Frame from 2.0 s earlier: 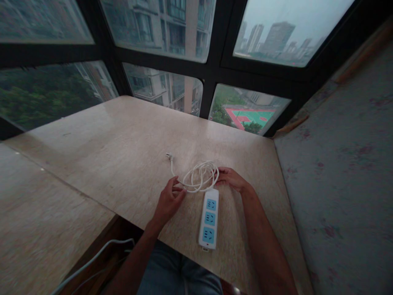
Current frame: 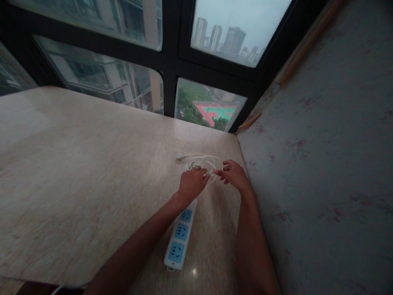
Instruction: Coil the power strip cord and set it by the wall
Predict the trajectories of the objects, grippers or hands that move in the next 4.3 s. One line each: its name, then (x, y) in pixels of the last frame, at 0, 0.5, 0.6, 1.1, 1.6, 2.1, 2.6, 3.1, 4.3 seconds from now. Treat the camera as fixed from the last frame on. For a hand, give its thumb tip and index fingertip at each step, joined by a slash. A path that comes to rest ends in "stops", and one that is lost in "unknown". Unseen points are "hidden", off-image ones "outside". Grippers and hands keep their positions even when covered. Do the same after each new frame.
left hand: (209, 175)/(206, 173) (199, 174)/(198, 175) (193, 177)/(192, 180) (183, 175)/(176, 183) (184, 186)/(180, 189) (173, 192)/(164, 203) (176, 171)/(177, 179) (169, 175)/(168, 179) (127, 155)/(127, 155)
right hand: (213, 171)/(217, 165) (207, 165)/(209, 166) (208, 163)/(208, 166) (198, 164)/(198, 166) (200, 162)/(200, 164) (201, 161)/(201, 164) (192, 164)/(194, 165) (197, 160)/(198, 163) (186, 187)/(185, 158)

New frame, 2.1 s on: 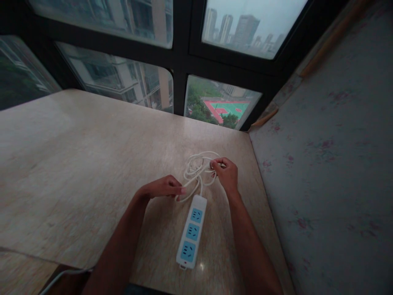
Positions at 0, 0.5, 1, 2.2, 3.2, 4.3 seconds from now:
left hand: (185, 191)/(176, 202) (187, 171)/(188, 179) (181, 174)/(180, 178) (141, 154)/(140, 154) (160, 158)/(160, 156) (196, 183)/(194, 181)
right hand: (212, 161)/(212, 164) (203, 163)/(205, 165) (209, 160)/(209, 163) (198, 187)/(196, 158) (204, 176)/(203, 172) (194, 169)/(196, 165)

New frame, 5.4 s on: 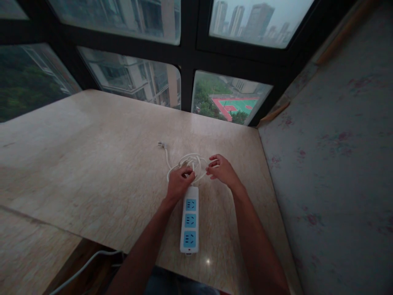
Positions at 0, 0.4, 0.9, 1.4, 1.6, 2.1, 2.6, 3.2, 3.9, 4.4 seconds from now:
right hand: (207, 168)/(209, 160) (199, 175)/(197, 174) (201, 171)/(200, 173) (217, 159)/(215, 161) (218, 160)/(215, 155) (203, 179)/(201, 179) (218, 160)/(216, 163) (212, 171)/(211, 166) (206, 171)/(204, 173) (233, 154)/(231, 155)

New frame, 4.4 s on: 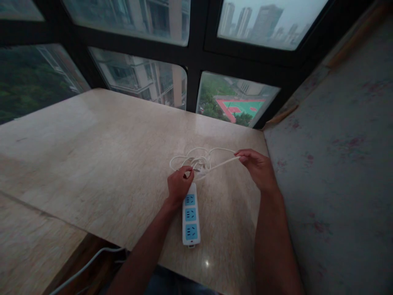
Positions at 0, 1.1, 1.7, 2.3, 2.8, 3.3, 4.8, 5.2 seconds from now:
white power strip with blue sockets and cord: (190, 214) (187, 216) (142, 205) (125, 165) (124, 171) (127, 171) stops
left hand: (191, 172)/(192, 170) (192, 180)/(193, 169) (169, 176)/(167, 165) (148, 173)/(162, 171) (150, 174)/(160, 172) (172, 186)/(173, 178) (184, 186)/(180, 178) (188, 184)/(184, 182)
right hand: (238, 156)/(236, 157) (256, 144)/(256, 147) (265, 145)/(267, 150) (258, 145)/(255, 153) (244, 147)/(238, 158) (205, 172)/(211, 178) (191, 170)/(188, 169) (192, 169)/(190, 168)

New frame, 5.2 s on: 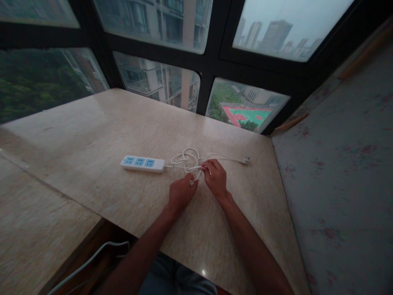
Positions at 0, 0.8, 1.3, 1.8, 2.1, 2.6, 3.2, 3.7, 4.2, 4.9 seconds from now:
white power strip with blue sockets and cord: (143, 164) (144, 164) (145, 164) (145, 164) (145, 164) (143, 165) (140, 170) (144, 168) (142, 165) (119, 157)
left hand: (196, 181)/(192, 180) (179, 196)/(175, 190) (192, 180)/(191, 181) (166, 210)/(169, 212) (151, 220)/(155, 222) (112, 194)/(120, 194) (239, 149)/(236, 153) (250, 169)/(258, 165) (183, 176)/(184, 170) (147, 176)/(148, 178)
right hand: (202, 166)/(200, 166) (205, 167)/(202, 166) (205, 167)/(202, 165) (206, 169)/(204, 165) (207, 168)/(204, 165) (215, 172)/(207, 173) (214, 172)/(214, 153) (228, 164)/(215, 164) (257, 147)/(249, 146) (271, 151)/(265, 147)

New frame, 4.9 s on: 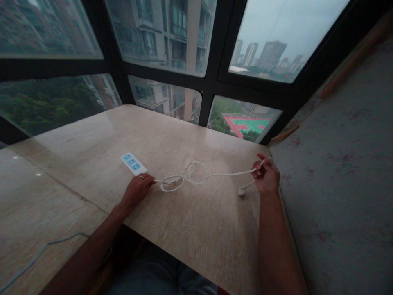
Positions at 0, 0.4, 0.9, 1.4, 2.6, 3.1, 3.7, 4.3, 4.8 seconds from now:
left hand: (154, 182)/(155, 183) (147, 180)/(149, 180) (142, 184)/(148, 181) (183, 201)/(183, 184) (183, 202)/(184, 199) (183, 203)/(186, 199) stops
right hand: (263, 159)/(259, 155) (271, 163)/(263, 159) (273, 162)/(264, 163) (239, 157)/(234, 157) (208, 197)/(204, 194) (202, 216)/(201, 212) stops

